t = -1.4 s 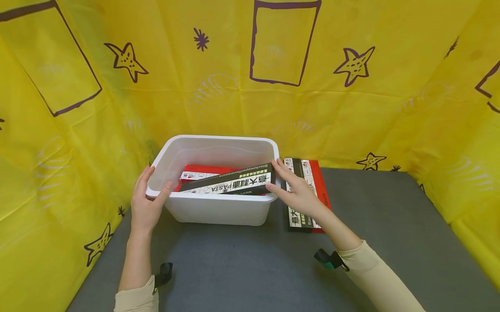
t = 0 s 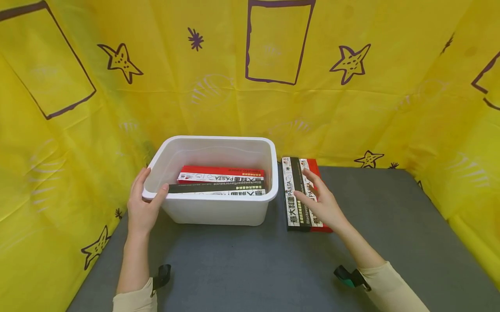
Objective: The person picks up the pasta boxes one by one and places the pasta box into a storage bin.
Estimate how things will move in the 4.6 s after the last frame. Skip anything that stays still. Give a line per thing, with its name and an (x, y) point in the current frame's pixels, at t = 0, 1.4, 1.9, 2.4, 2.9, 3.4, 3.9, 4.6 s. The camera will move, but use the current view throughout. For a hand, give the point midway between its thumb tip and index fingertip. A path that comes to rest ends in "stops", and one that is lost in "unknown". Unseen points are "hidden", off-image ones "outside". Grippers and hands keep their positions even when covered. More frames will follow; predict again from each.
red and white pasta box: (313, 191) (315, 192) (314, 191) (315, 191) (316, 191) (317, 190) (320, 188) (325, 184)
right hand: (297, 182) (321, 211) (318, 213) (316, 214) (319, 214) (321, 210) (326, 205) (337, 196)

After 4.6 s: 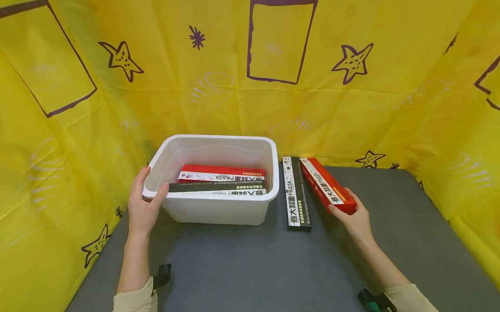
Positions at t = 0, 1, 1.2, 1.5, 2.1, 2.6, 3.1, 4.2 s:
red and white pasta box: (327, 185) (329, 169) (326, 165) (318, 159) (286, 163) (268, 165) (259, 168) (248, 166)
right hand: (338, 197) (356, 181) (357, 177) (353, 170) (322, 168) (302, 163) (289, 162) (282, 158)

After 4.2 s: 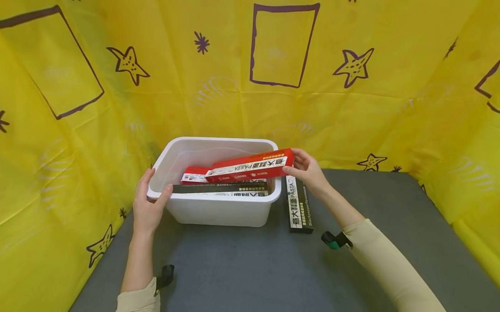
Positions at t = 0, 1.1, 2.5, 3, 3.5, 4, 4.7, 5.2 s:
red and white pasta box: (251, 167) (226, 171) stops
black and white pasta box: (298, 198) (298, 198) (298, 198) (297, 192) (297, 193) (298, 192) (302, 189) (305, 186)
right hand: (284, 160) (283, 167) (304, 203) (301, 214) (297, 217) (294, 218) (304, 210) (310, 205)

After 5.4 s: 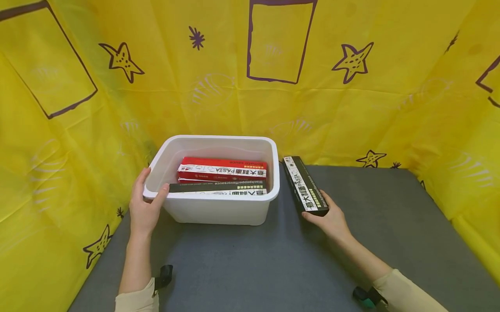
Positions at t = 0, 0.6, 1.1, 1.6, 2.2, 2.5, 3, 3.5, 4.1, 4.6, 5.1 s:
black and white pasta box: (305, 185) (316, 178) (320, 166) (313, 160) (280, 166) (268, 170) (261, 179) (256, 177) (246, 178) (235, 179) (226, 180)
right hand: (311, 202) (326, 194) (340, 184) (342, 178) (317, 174) (307, 173) (298, 169) (298, 170) (293, 169) (283, 169) (275, 170)

